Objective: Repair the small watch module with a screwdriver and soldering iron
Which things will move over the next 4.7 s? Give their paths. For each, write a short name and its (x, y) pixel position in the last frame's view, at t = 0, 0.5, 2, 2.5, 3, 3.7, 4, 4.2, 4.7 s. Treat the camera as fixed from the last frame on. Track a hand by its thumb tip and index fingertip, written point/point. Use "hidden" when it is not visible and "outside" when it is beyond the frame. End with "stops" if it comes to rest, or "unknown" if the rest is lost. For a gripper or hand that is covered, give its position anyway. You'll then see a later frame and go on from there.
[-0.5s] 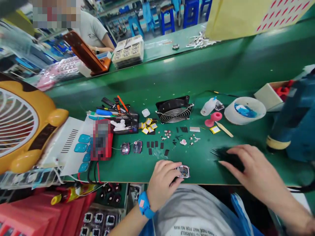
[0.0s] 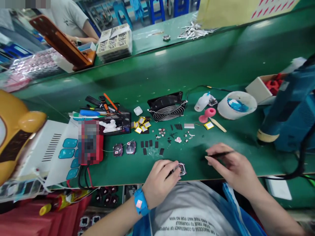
thin black tweezers: (220, 155) (216, 152) hidden (207, 188) (207, 183) (207, 175) (207, 170) (210, 167) (208, 182)
left hand: (179, 174)/(180, 170) (179, 174)/(181, 168) (179, 174)/(182, 167) (179, 174)/(181, 167) (179, 174)/(182, 167) (180, 173)/(178, 176) (179, 172)/(174, 182) (175, 172)/(174, 181) (176, 176)/(178, 177)
right hand: (203, 154)/(207, 159) (207, 158)/(203, 142) unknown

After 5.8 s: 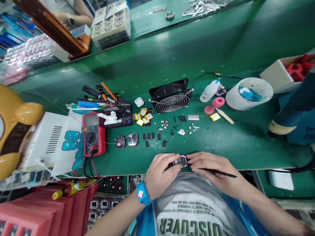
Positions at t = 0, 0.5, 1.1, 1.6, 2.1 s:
thin black tweezers: (213, 170) (218, 173) (218, 172) (205, 175) (204, 174)
left hand: (178, 166)/(181, 167) (178, 166)/(181, 168) (175, 165)/(174, 170) (171, 162)/(174, 165) (172, 162)/(173, 168)
right hand: (191, 169)/(189, 175) (194, 168)/(192, 175) (196, 169)/(194, 175) (188, 170)/(181, 176) (188, 172)/(181, 176)

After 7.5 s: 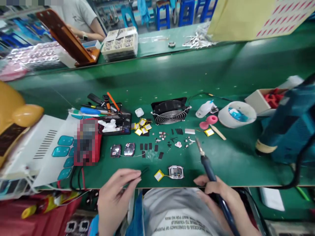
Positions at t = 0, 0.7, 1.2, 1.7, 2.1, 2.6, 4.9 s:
thin black tweezers: (133, 179) (154, 182) (156, 183) (158, 186) (158, 187) (158, 187) (212, 164)
dark blue soldering iron: (213, 180) (203, 184) (202, 184) (235, 199) (228, 206) (223, 203) outside
left hand: (137, 178)/(145, 178) (165, 177)/(168, 182) (167, 178)/(170, 183) (168, 178)/(170, 184) (167, 177)/(171, 184) (168, 178)/(171, 184) (169, 175)/(179, 166)
right hand: (198, 187)/(203, 198) (190, 190)/(189, 196) (188, 188)/(188, 196) (223, 203)/(215, 191) (216, 202)/(207, 197) (211, 200)/(200, 199) (219, 165)/(211, 166)

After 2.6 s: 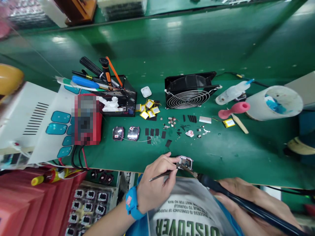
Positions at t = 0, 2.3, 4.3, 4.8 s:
small watch module: (185, 163) (180, 159) hidden hidden
thin black tweezers: (163, 174) (224, 157) (234, 154) (234, 154)
dark blue soldering iron: (224, 191) outside stops
left hand: (175, 167)/(178, 174) (174, 163)/(186, 156) unknown
right hand: (221, 194)/(208, 191) (235, 160)/(224, 159) unknown

